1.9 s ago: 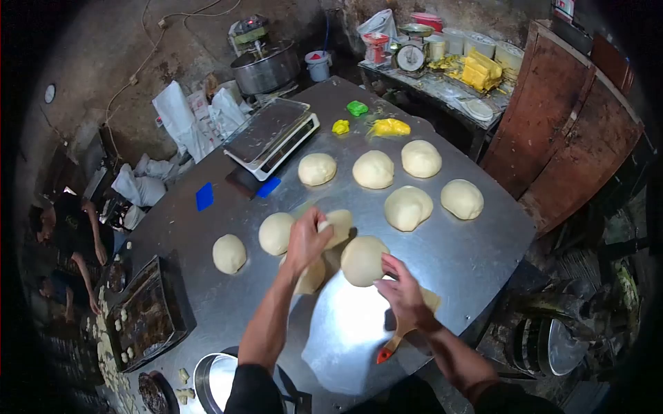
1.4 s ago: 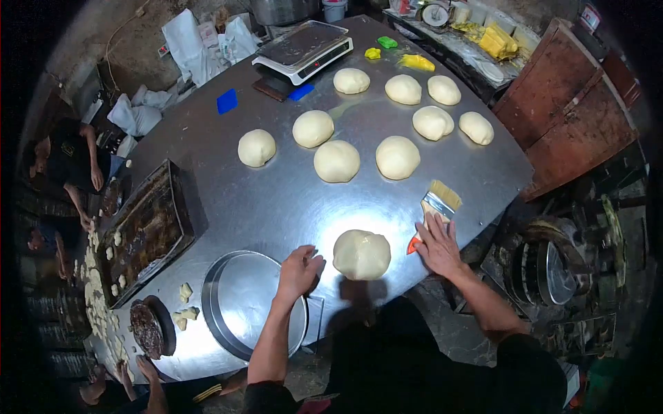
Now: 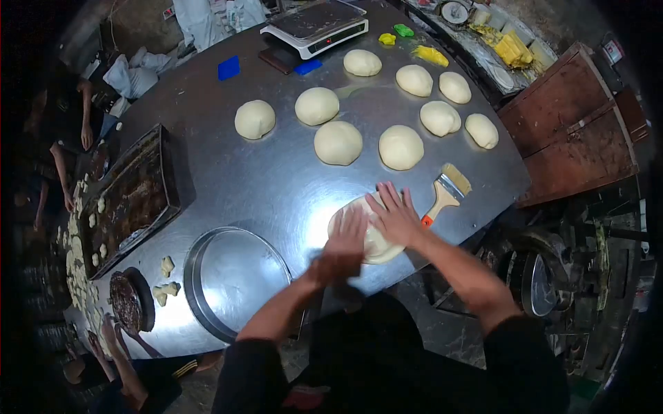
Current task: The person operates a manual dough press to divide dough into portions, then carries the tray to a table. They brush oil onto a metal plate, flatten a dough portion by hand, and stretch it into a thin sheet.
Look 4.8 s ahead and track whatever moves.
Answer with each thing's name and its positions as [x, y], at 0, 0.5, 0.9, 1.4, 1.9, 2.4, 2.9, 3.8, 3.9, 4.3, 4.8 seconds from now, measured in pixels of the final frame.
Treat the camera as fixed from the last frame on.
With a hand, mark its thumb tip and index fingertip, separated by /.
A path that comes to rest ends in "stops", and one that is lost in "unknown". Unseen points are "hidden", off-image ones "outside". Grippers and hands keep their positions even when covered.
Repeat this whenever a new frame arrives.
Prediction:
pale dough portion: [369, 231] [371, 232] [368, 234] [376, 233] [375, 240] [238, 305] [237, 294] [269, 295] [270, 294] [280, 293] [295, 295]
round metal pan with handle: [239, 284] [239, 284] [239, 284] [239, 284] [239, 284] [239, 284] [239, 284] [266, 299] [270, 298] [279, 298] [294, 299]
left hand: [370, 259]/[367, 226] [394, 295]/[394, 262] [388, 288]/[382, 258] [370, 243]/[367, 224] [375, 216]/[371, 213] [213, 298]/[220, 284] [245, 311]/[227, 289] [260, 301]/[246, 277] [267, 291]/[257, 267] [275, 287]/[267, 263] unknown
right hand: [377, 233]/[372, 208] [354, 221]/[351, 196] [356, 213]/[355, 189] [403, 233]/[404, 217] [398, 230]/[398, 220] [267, 304]/[272, 285] [227, 289]/[224, 262] [265, 269]/[271, 247] [269, 273]/[285, 251] [282, 279]/[297, 255] [298, 279]/[302, 255]

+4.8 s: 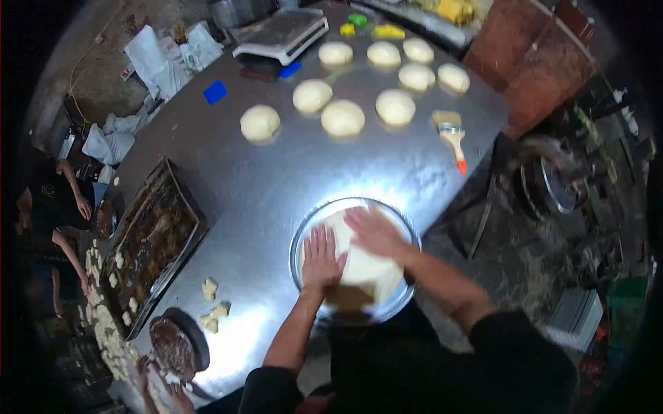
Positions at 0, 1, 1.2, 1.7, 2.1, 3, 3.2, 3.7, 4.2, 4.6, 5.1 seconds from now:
pale dough portion: [353, 258] [359, 255] [353, 248] [342, 268] [346, 271] [354, 265] [356, 263] [364, 252] [357, 253] [358, 252] [359, 258]
round metal pan with handle: [354, 260] [360, 257] [356, 249] [348, 267] [349, 271] [356, 265] [357, 264] [367, 251] [359, 252] [359, 251] [359, 259]
right hand: [351, 240]/[346, 218] [348, 236]/[348, 213] [326, 241]/[322, 213] [313, 260]/[308, 232] [333, 243]/[333, 218] [357, 242]/[358, 216] [358, 240]/[361, 216] [336, 241]/[333, 213] [328, 240]/[327, 213] [347, 236]/[346, 209] [363, 237]/[364, 210]

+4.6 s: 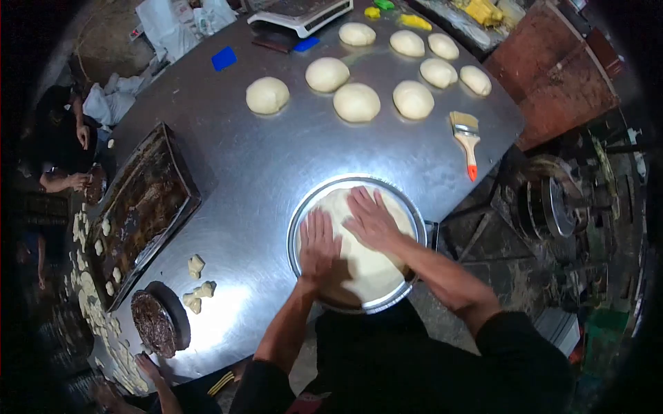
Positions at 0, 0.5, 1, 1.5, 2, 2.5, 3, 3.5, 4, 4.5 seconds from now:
pale dough portion: [356, 246] [357, 253] [355, 257] [368, 251] [377, 236] [390, 235] [395, 249] [499, 261] hidden hidden
round metal pan with handle: [356, 244] [357, 253] [357, 259] [371, 253] [376, 236] [396, 237] [398, 250] [502, 261] [530, 221] [554, 223]
long dark dough press lever: hidden hidden hidden hidden hidden hidden hidden [624, 155] [624, 155] [641, 153]
left hand: [338, 238]/[326, 216] [351, 234]/[337, 206] [341, 249]/[322, 225] [336, 233]/[322, 215] [312, 224]/[306, 213] [336, 293]/[336, 276] [368, 314]/[368, 301] [467, 293]/[470, 282] [517, 233]/[516, 234] [613, 162]/[607, 155]
right hand: [347, 228]/[349, 200] [364, 231]/[368, 203] [363, 238]/[368, 208] [373, 231]/[380, 202] [384, 211]/[384, 185] [397, 223]/[408, 195] [445, 260]/[441, 259] [513, 290]/[506, 287] [600, 229]/[610, 225] unknown

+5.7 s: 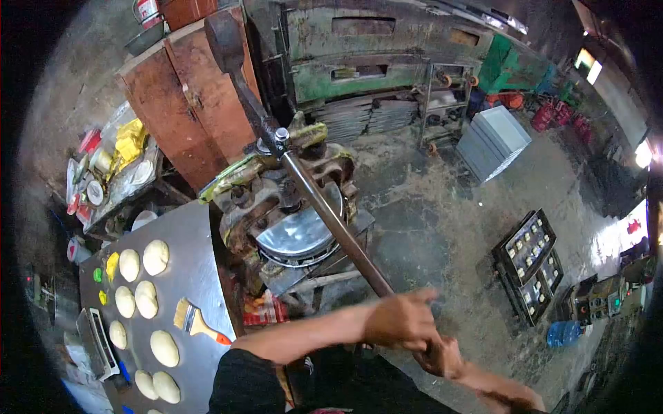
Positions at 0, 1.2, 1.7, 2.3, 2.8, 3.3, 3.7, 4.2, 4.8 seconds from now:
pale dough portion: hidden hidden hidden hidden [341, 298] outside hidden hidden hidden
wooden brush with orange tip: [197, 323] [197, 323] [197, 323] [197, 323] [197, 323] [197, 323] [197, 323] [197, 323] [139, 342]
round metal pan with handle: [300, 250] [300, 250] [300, 250] [307, 245] [341, 299] outside outside outside outside
long dark dough press lever: [337, 226] [344, 240] [249, 62] [102, 104] stops
left hand: [409, 321]/[413, 314] [391, 315]/[389, 311] [442, 33]/outside [229, 110]/[231, 95] [284, 309]/[301, 304] outside outside outside outside
right hand: [413, 352]/[424, 339] [401, 339]/[408, 327] [610, 216]/[522, 234] [335, 250]/[326, 259] [409, 271]/[397, 282] [259, 399]/[276, 403] outside outside [144, 349]/[134, 337]

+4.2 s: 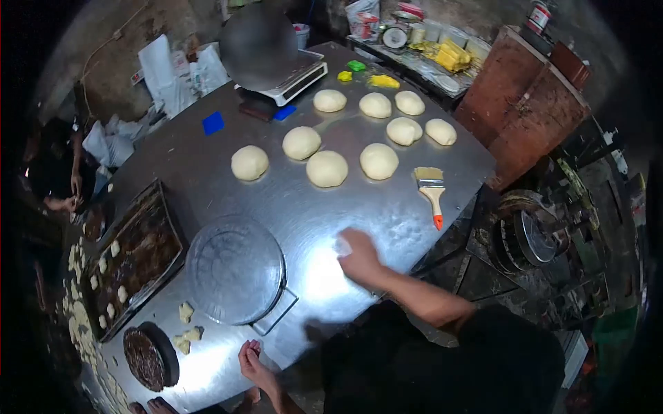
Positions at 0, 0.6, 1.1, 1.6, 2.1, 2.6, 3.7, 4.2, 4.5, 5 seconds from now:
pale dough portion: [379, 161] [379, 161] [379, 163] [379, 245] [380, 231] [382, 219] [374, 224] [401, 185] [388, 213] [385, 215]
wooden brush with orange tip: [432, 193] [360, 130] [347, 128] stops
left hand: [247, 350]/[248, 342] [341, 260]/[344, 256] [343, 258]/[345, 256] [351, 234]/[329, 223] [396, 229]/[383, 202] [381, 212]/[376, 192] [401, 252]/[397, 244] [382, 177]/[371, 168] [392, 234]/[388, 223] [415, 261]/[409, 237]
right hand: [339, 254]/[339, 238] [371, 142]/[373, 128] [374, 150]/[379, 152] [390, 226]/[394, 224] [377, 237]/[375, 220] [365, 231]/[355, 207] [351, 216]/[349, 197] [424, 176]/[426, 167] [404, 207]/[401, 202] [349, 201]/[352, 178]

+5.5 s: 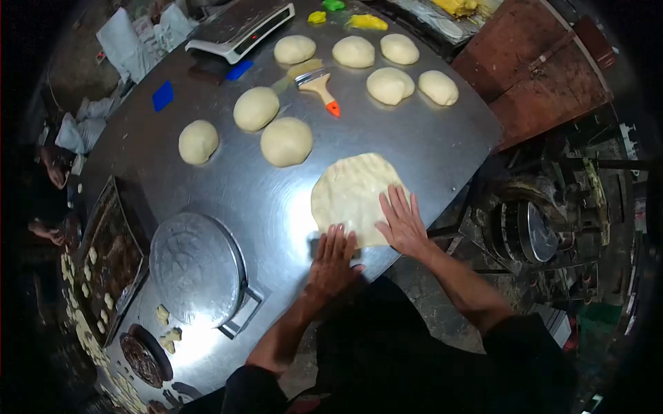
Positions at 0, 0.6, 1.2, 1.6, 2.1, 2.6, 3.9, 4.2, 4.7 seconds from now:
pale dough portion: [438, 88] [438, 88] [438, 88] [438, 88] [438, 88] [438, 88] [365, 223] [359, 202] [363, 213]
pale dough portion: [359, 202] [361, 200] [361, 197] [360, 207] [480, 117] stops
left hand: [358, 257]/[350, 231] [344, 202]/[338, 172] [335, 162]/[329, 154] [367, 184]/[360, 176] [489, 98]/[494, 95] [419, 181]/[426, 173] [396, 244]/[383, 208] [377, 198]/[360, 164] [374, 273]/[370, 240]
right hand: [379, 217]/[383, 189] [376, 181]/[376, 156] [392, 164]/[400, 155] [403, 195]/[408, 181] [517, 138]/[518, 127] [431, 72]/[436, 70] [366, 224]/[342, 212] [343, 219]/[329, 187] [384, 245]/[380, 218]

